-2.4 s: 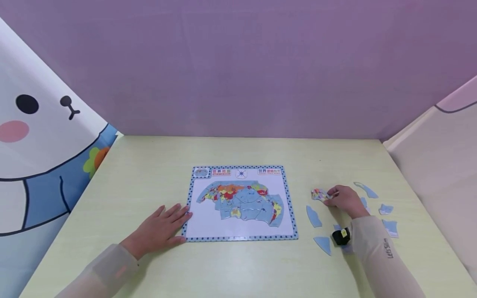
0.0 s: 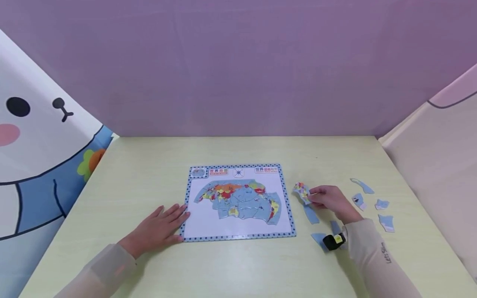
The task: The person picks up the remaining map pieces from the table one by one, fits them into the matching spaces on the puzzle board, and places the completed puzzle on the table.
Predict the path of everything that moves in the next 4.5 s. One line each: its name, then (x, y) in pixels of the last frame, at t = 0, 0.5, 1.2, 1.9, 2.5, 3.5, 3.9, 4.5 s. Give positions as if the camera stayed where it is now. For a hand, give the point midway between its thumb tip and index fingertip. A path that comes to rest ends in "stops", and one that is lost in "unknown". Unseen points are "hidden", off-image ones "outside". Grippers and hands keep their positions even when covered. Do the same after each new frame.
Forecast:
multicolored Africa map puzzle piece: (303, 193) (296, 193) (278, 199) (267, 200) (251, 197) (223, 199) (215, 202) (207, 204)
right hand: (307, 197) (300, 197) (284, 202) (272, 204) (255, 201) (227, 203) (218, 205) (209, 207)

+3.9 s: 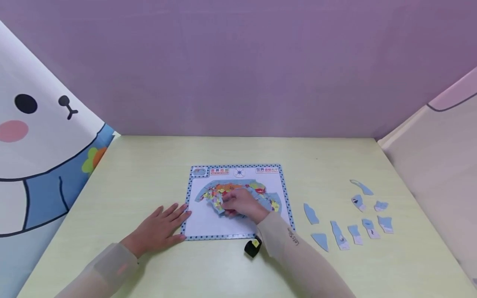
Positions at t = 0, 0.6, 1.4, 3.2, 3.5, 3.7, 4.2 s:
multicolored Africa map puzzle piece: (216, 201) (208, 203) stops
right hand: (219, 205) (210, 207) (208, 205) (206, 209) (206, 209) (203, 207) (201, 206)

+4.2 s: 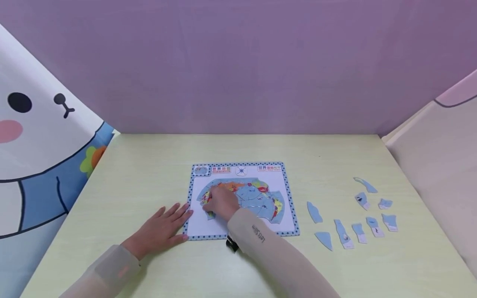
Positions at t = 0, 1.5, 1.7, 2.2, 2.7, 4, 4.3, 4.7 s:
right hand: (203, 206) (207, 204) (208, 204) (222, 206) (247, 204) (311, 207) (313, 212) (315, 213)

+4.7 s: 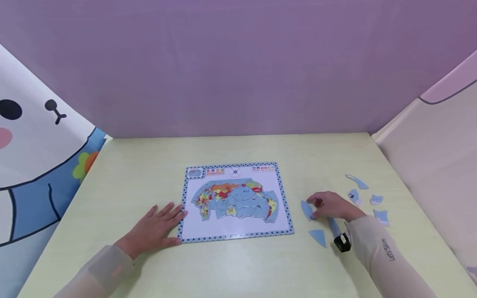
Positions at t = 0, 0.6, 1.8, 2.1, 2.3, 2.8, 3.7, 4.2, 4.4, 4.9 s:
elongated plain blue ocean puzzle piece: (308, 210) (307, 209) (305, 208) (304, 208) (303, 208) (299, 206) (292, 206) (283, 206) (281, 206) (271, 205)
right hand: (308, 211) (305, 211) (307, 212) (308, 210) (307, 208) (301, 206) (294, 206) (285, 206) (282, 206) (273, 205)

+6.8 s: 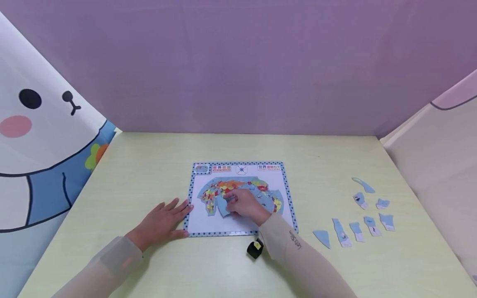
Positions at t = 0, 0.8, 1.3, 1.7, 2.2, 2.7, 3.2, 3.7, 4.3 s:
elongated plain blue ocean puzzle piece: (222, 206) (199, 209) stops
right hand: (222, 205) (199, 207) (197, 205) (197, 205) (199, 204) (201, 204) (196, 204) stops

